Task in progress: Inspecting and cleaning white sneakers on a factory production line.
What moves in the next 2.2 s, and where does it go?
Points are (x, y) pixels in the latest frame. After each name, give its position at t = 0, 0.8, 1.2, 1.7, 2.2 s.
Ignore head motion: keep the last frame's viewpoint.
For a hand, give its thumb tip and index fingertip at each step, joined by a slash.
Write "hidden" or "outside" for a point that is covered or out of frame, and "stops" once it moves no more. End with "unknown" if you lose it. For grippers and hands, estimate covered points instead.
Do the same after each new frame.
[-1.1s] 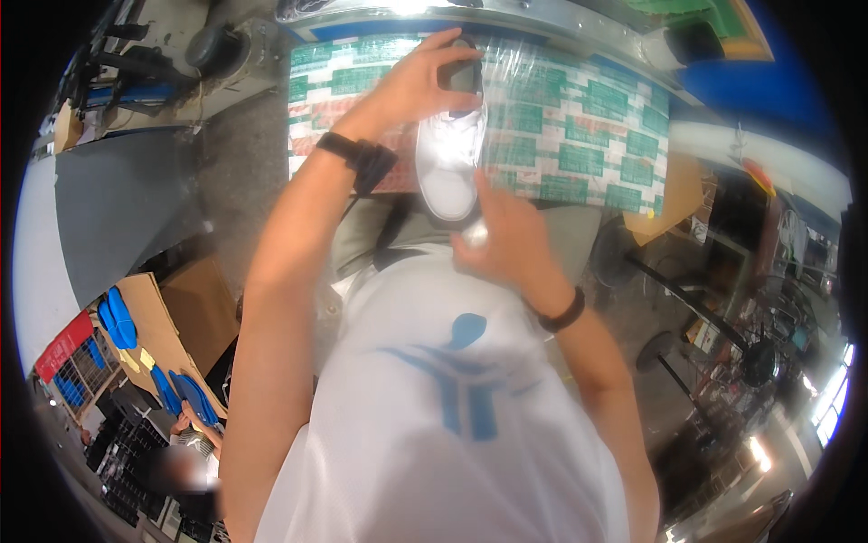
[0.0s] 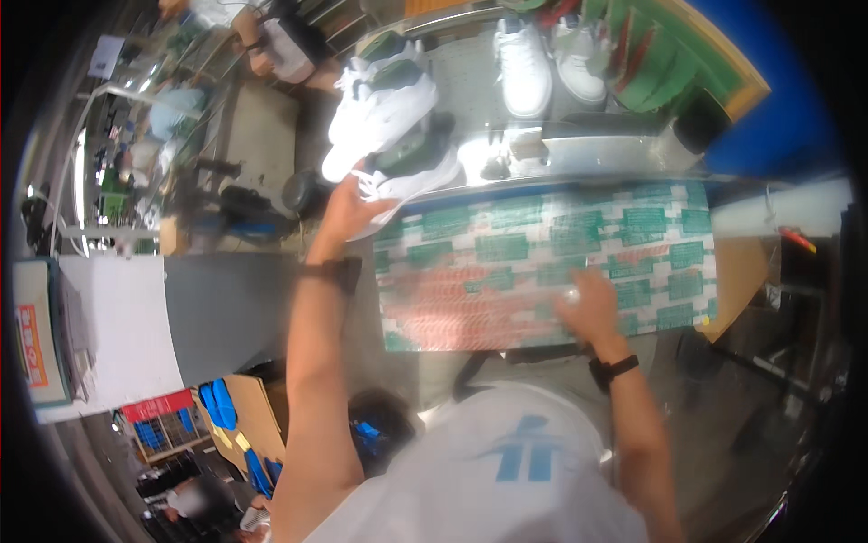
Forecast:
white sneaker with dark green insert: (400, 181) (352, 127) stops
white sneaker with dark green insert: (522, 68) (513, 68) (525, 66) (508, 288) (514, 288)
small white cleaning tool: (575, 289) (565, 298) (571, 287) (592, 309) (509, 322)
left hand: (403, 198)/(377, 156) (525, 58)/(499, 58) (510, 60)/(513, 62) (519, 295)/(485, 274) (467, 227)/(469, 211)
right hand: (558, 298)/(570, 272) (553, 298)/(573, 288) (553, 297)/(572, 285) (568, 323)/(596, 283) (503, 346)/(507, 293)

